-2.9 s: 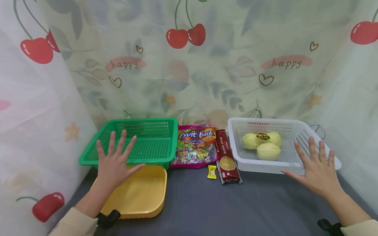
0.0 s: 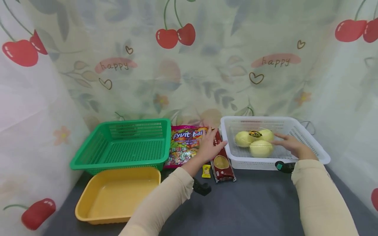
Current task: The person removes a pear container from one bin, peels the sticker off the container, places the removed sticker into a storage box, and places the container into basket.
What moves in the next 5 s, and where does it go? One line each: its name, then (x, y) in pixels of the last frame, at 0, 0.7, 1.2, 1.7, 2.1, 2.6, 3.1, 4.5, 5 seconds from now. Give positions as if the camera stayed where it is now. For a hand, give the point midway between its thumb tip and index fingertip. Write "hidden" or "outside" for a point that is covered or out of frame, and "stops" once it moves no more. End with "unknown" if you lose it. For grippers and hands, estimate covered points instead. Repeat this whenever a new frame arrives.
clear plastic container of pears: (256, 141) (256, 141) (256, 141) (255, 140) (255, 140) (256, 138) (256, 137) (257, 134) (263, 130)
black and gold sticker: (255, 134) (255, 134) (255, 134) (255, 133) (254, 132) (254, 131) (254, 130) (256, 126) (263, 122)
left hand: (221, 132) (228, 140) (233, 144) (231, 144) (230, 143) (230, 144) (230, 143) (229, 142) (235, 132)
right hand: (270, 136) (272, 141) (273, 142) (270, 141) (269, 140) (271, 139) (273, 138) (280, 134) (286, 132)

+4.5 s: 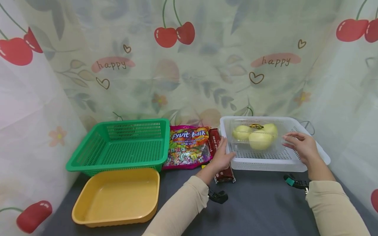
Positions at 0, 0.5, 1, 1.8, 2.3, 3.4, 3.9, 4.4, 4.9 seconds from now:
clear plastic container of pears: (257, 134) (263, 131) (263, 130) (258, 131) (248, 132) (224, 142) (213, 153) (207, 166) (205, 180)
black and gold sticker: (256, 127) (263, 122) (263, 121) (258, 122) (248, 122) (224, 133) (212, 143) (207, 157) (205, 172)
left hand: (229, 143) (234, 133) (241, 125) (238, 131) (227, 134) (202, 149) (190, 163) (185, 180) (183, 195)
right hand: (281, 135) (286, 133) (287, 132) (286, 136) (277, 137) (254, 151) (243, 162) (237, 179) (234, 195)

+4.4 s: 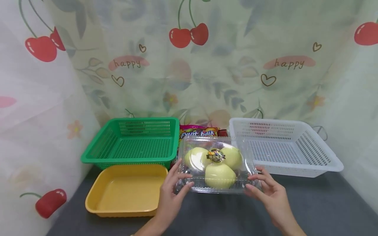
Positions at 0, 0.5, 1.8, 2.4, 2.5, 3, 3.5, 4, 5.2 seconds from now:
clear plastic container of pears: (216, 165) (213, 179) (211, 198) stops
black and gold sticker: (216, 156) (213, 171) (210, 189) stops
left hand: (194, 177) (190, 192) (188, 211) stops
right hand: (245, 180) (243, 195) (239, 214) (238, 212) (238, 212) (246, 197) (237, 181) (221, 176) (207, 174)

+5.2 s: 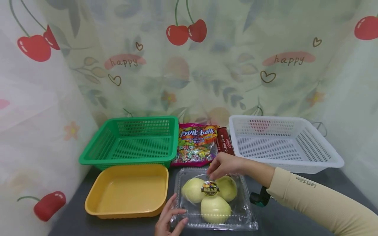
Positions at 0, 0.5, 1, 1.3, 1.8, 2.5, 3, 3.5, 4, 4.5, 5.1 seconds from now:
black and gold sticker: (210, 188) (210, 188) (210, 189) (211, 190) (210, 189) (211, 187) (210, 177) (207, 180) (203, 178) (194, 177) (177, 172)
left hand: (188, 209) (188, 209) (188, 209) (188, 209) (188, 210) (188, 209) (188, 210) (188, 209) (187, 207) (171, 193) (128, 177)
right hand: (208, 174) (208, 177) (209, 178) (209, 179) (209, 180) (210, 178) (210, 170) (207, 170) (203, 168) (195, 168) (180, 163)

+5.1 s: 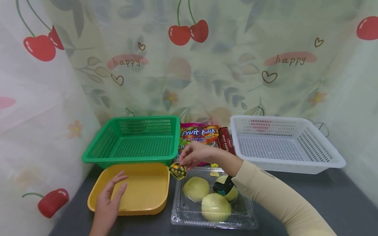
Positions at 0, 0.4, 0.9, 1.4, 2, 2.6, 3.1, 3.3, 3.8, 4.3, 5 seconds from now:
black and gold sticker: (178, 171) (169, 164) (162, 159) (154, 160) (150, 161) (144, 167) (138, 173) (136, 174) (133, 177) (131, 179) (129, 180)
left hand: (129, 175) (109, 173) (103, 176) (102, 179) (104, 181) stops
right hand: (181, 162) (173, 156) (167, 152) (160, 153) (155, 155) (150, 159) (143, 164) (141, 166) (137, 168) (135, 170) (135, 170)

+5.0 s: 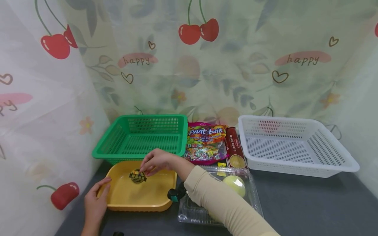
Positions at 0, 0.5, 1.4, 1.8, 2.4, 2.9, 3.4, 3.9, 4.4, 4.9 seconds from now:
black and gold sticker: (138, 176) (147, 194) stops
left hand: (113, 177) (113, 177) (111, 175) (111, 175) (119, 176) (138, 182) (152, 185) (165, 189) (173, 194) (181, 198)
right hand: (143, 167) (146, 165) (165, 159) (183, 160) (206, 165) (221, 171) (236, 170) (249, 179) (254, 182) (255, 189)

